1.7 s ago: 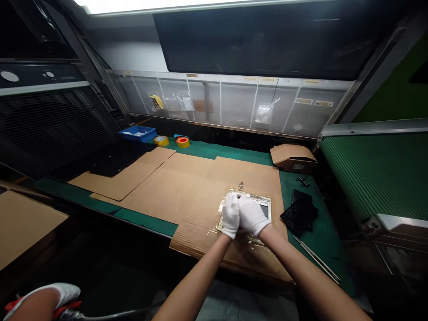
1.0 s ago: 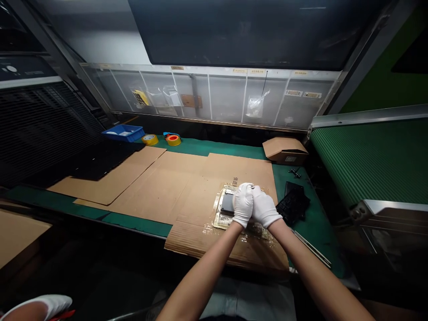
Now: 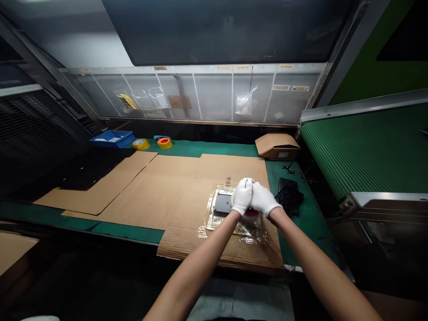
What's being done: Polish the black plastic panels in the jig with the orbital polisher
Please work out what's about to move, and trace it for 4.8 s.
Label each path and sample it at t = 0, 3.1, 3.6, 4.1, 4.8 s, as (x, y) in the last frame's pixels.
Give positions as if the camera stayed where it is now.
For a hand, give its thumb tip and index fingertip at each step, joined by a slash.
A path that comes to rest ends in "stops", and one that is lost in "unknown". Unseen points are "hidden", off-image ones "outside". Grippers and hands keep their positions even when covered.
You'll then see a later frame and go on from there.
orbital polisher with red and white pad: (251, 205) hidden (245, 206) (232, 219) (254, 185)

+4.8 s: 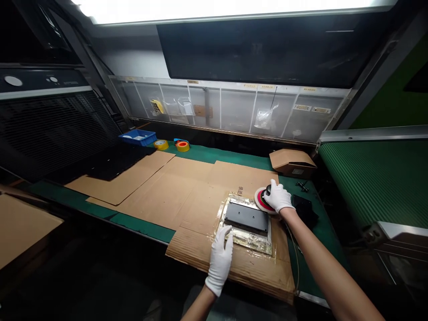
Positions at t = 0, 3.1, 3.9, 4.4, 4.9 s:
long black plastic panel: (247, 217) (251, 260) outside outside outside
metal utility knife: (318, 268) (318, 268) (296, 318) outside outside
left hand: (231, 237)/(232, 229) (231, 227)/(261, 235) (238, 301)/(240, 287) (233, 302)/(232, 287) (234, 301)/(234, 288)
right hand: (267, 192)/(272, 183) (257, 277)/(243, 262) unknown

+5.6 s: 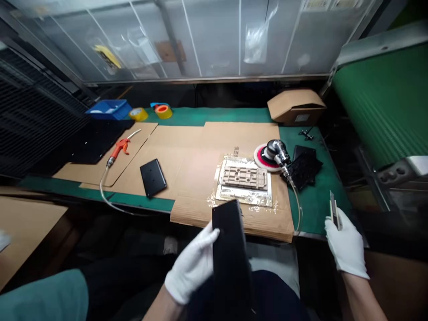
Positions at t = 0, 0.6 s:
long black plastic panel: (231, 259) (247, 173)
metal utility knife: (305, 226) (321, 194)
left hand: (222, 225)/(226, 207) (259, 171)/(261, 165)

